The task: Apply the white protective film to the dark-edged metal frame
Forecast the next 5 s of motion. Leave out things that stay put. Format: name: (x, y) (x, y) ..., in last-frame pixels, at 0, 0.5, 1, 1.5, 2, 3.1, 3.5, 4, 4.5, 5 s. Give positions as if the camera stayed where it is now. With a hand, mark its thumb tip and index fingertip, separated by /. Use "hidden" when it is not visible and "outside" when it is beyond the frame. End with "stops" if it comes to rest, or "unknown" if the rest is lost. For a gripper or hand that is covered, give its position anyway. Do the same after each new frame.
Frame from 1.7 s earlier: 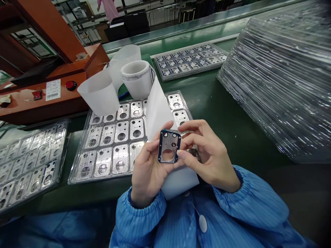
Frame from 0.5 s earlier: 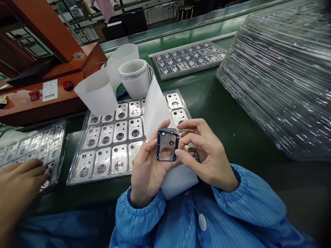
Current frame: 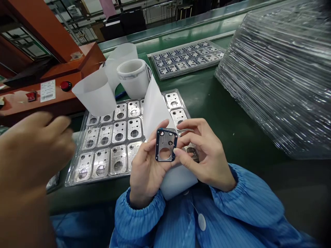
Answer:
dark-edged metal frame: (166, 145) (166, 144) (166, 145) (163, 145) (161, 144) (161, 144) (163, 148) (164, 149) (166, 153) (169, 153)
left hand: (157, 138)/(166, 122) (140, 96)/(150, 95) (143, 84)/(147, 72) (139, 96)/(136, 80) (125, 103)/(122, 85) (170, 144)/(159, 128) (174, 150)/(163, 130) (175, 151)/(167, 133) (177, 154)/(177, 139) (178, 158)/(174, 131)
right hand: (177, 149)/(179, 152) (178, 149)/(179, 151) (178, 150)/(179, 152) (178, 147)/(175, 150) (179, 145)/(172, 147) (191, 146)/(181, 134) (181, 129)/(174, 132) (178, 136)/(175, 148) (179, 141)/(182, 153) (185, 140)/(184, 156)

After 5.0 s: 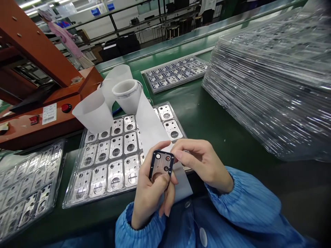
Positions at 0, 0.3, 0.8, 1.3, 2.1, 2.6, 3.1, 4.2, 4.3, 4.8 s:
dark-edged metal frame: (161, 166) (162, 168) (163, 168) (168, 172) (168, 175) (170, 178) (169, 171) (170, 168) (170, 168) (172, 164)
left hand: (170, 170)/(166, 144) (171, 169)/(168, 145) (176, 161)/(167, 146) (183, 167)/(172, 147) (173, 160)/(168, 159) (167, 163)/(169, 170) (155, 159)/(169, 165) (152, 162)/(168, 158) (150, 164)/(167, 156) (152, 161)/(167, 167)
right hand: (175, 153)/(176, 168) (174, 153)/(178, 166) (174, 154)/(177, 166) (174, 156)/(183, 170) (175, 159)/(181, 172) (174, 160)/(180, 172) (178, 149)/(183, 166) (180, 147)/(183, 165) (180, 147)/(183, 165) (180, 146)/(183, 162)

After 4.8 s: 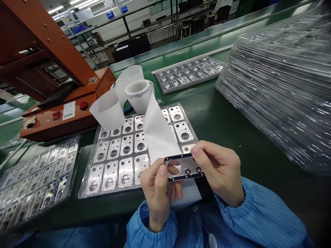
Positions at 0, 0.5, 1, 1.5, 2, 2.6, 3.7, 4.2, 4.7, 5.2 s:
dark-edged metal frame: (184, 167) (183, 167) (191, 160) (190, 163) (191, 163) (193, 164) stops
left hand: (163, 162)/(179, 169) (164, 163)/(181, 167) (172, 169)/(185, 172) (175, 166)/(185, 178) (176, 165)/(184, 189) (177, 164)/(183, 179) (175, 162)/(183, 178) (178, 163)/(183, 179) (181, 165)/(184, 176) (181, 166)/(183, 175)
right hand: (193, 148)/(195, 166) (192, 148)/(192, 162) (198, 143)/(194, 153) (197, 144)/(194, 155) (199, 145)/(196, 155) stops

